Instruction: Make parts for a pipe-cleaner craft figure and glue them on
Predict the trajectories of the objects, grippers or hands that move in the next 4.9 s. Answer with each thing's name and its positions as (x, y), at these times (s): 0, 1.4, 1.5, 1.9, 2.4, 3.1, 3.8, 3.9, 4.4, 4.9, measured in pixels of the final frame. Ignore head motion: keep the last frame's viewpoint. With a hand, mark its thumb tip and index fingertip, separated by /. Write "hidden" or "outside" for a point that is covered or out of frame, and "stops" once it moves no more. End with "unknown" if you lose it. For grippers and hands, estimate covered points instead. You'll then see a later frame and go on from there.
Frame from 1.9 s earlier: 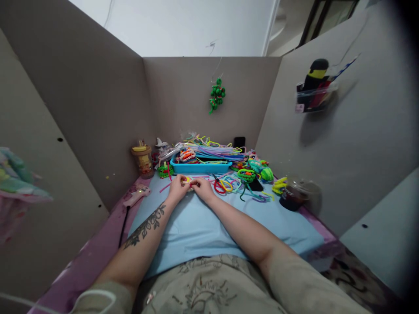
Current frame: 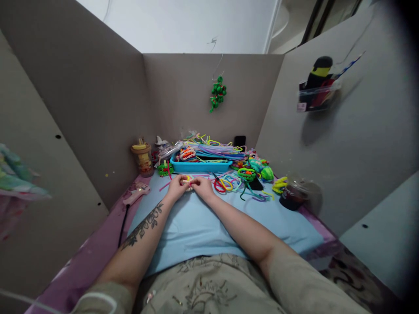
left hand: (190, 184)/(187, 179) (189, 183)/(187, 181) (187, 182)/(187, 179) (186, 181)/(186, 179) (187, 180)/(187, 180) (185, 190)/(196, 186) (182, 187)/(190, 180) (182, 183)/(185, 177) (189, 183)/(185, 176) (189, 183)/(185, 177)

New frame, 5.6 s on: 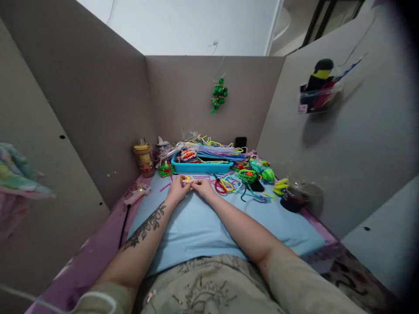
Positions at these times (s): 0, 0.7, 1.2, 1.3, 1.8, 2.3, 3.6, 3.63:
left hand: (190, 183)/(186, 178) (189, 184)/(185, 179) (190, 184)/(186, 179) (190, 183)/(185, 178) (188, 183)/(185, 179) (188, 183)/(186, 179) (165, 174)/(165, 177) (165, 175)/(165, 177)
right hand: (192, 185)/(192, 188) (195, 185)/(190, 184) (196, 185)/(191, 183) (196, 185)/(191, 184) (196, 185)/(191, 183) (196, 186)/(190, 184) (190, 146)/(190, 148) (192, 147)/(192, 149)

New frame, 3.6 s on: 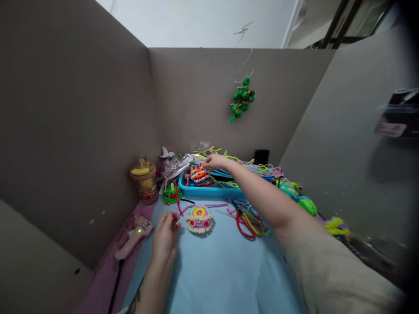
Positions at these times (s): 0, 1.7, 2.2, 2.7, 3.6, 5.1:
orange, red and white pipe-cleaner figure: (200, 176) (200, 176) (209, 167) (200, 174) stops
right hand: (206, 166)/(206, 169) (187, 182)/(184, 178) (196, 176)/(192, 172) (213, 178)/(207, 179) unknown

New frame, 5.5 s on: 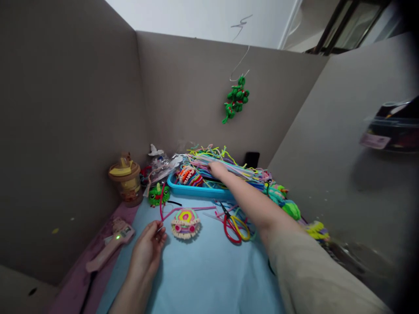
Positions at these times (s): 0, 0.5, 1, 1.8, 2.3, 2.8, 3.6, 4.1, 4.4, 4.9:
light pink pipe cleaner: (202, 163) (201, 160) (189, 160) (183, 208) (190, 181) (217, 147) (206, 168) hidden hidden hidden
bent magenta pipe cleaner: (189, 208) (189, 208) (189, 208) (179, 209) (176, 188) (175, 201) stops
left hand: (157, 225)/(159, 223) (158, 225)/(158, 223) (158, 225)/(158, 224) (145, 225)/(146, 225) (149, 226)/(150, 225) stops
right hand: (205, 168)/(208, 170) (205, 162)/(208, 164) (200, 162)/(205, 165) (197, 210)/(193, 207) (207, 184)/(205, 186) (225, 154)/(223, 159) (219, 171)/(214, 171) (206, 177)/(208, 175) (206, 177)/(208, 174) (203, 161)/(203, 161)

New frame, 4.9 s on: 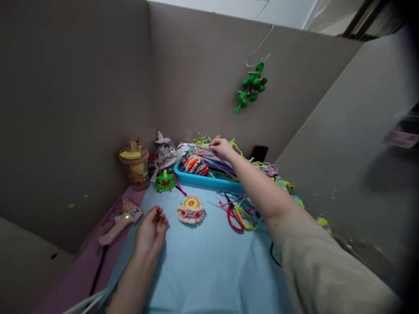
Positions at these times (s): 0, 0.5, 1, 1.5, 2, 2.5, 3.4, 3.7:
light pink pipe cleaner: hidden (224, 182) (224, 182) (224, 182) (224, 182) (213, 171) (198, 166) hidden
purple pipe cleaner: hidden hidden hidden (220, 156) (185, 130) (183, 151) (165, 248) (166, 243)
left hand: (158, 209)/(158, 209) (157, 208)/(158, 207) (230, 174)/(233, 166) (211, 151)/(215, 149) (158, 139)/(159, 131) (151, 171)/(148, 164) (163, 195)/(165, 184) (160, 195)/(161, 187)
right hand: (210, 151)/(209, 151) (213, 168)/(211, 166) (231, 173)/(229, 175) (232, 170)/(229, 170) (223, 169)/(223, 170) (215, 178)/(217, 178) (201, 170)/(199, 171) (181, 173)/(176, 173)

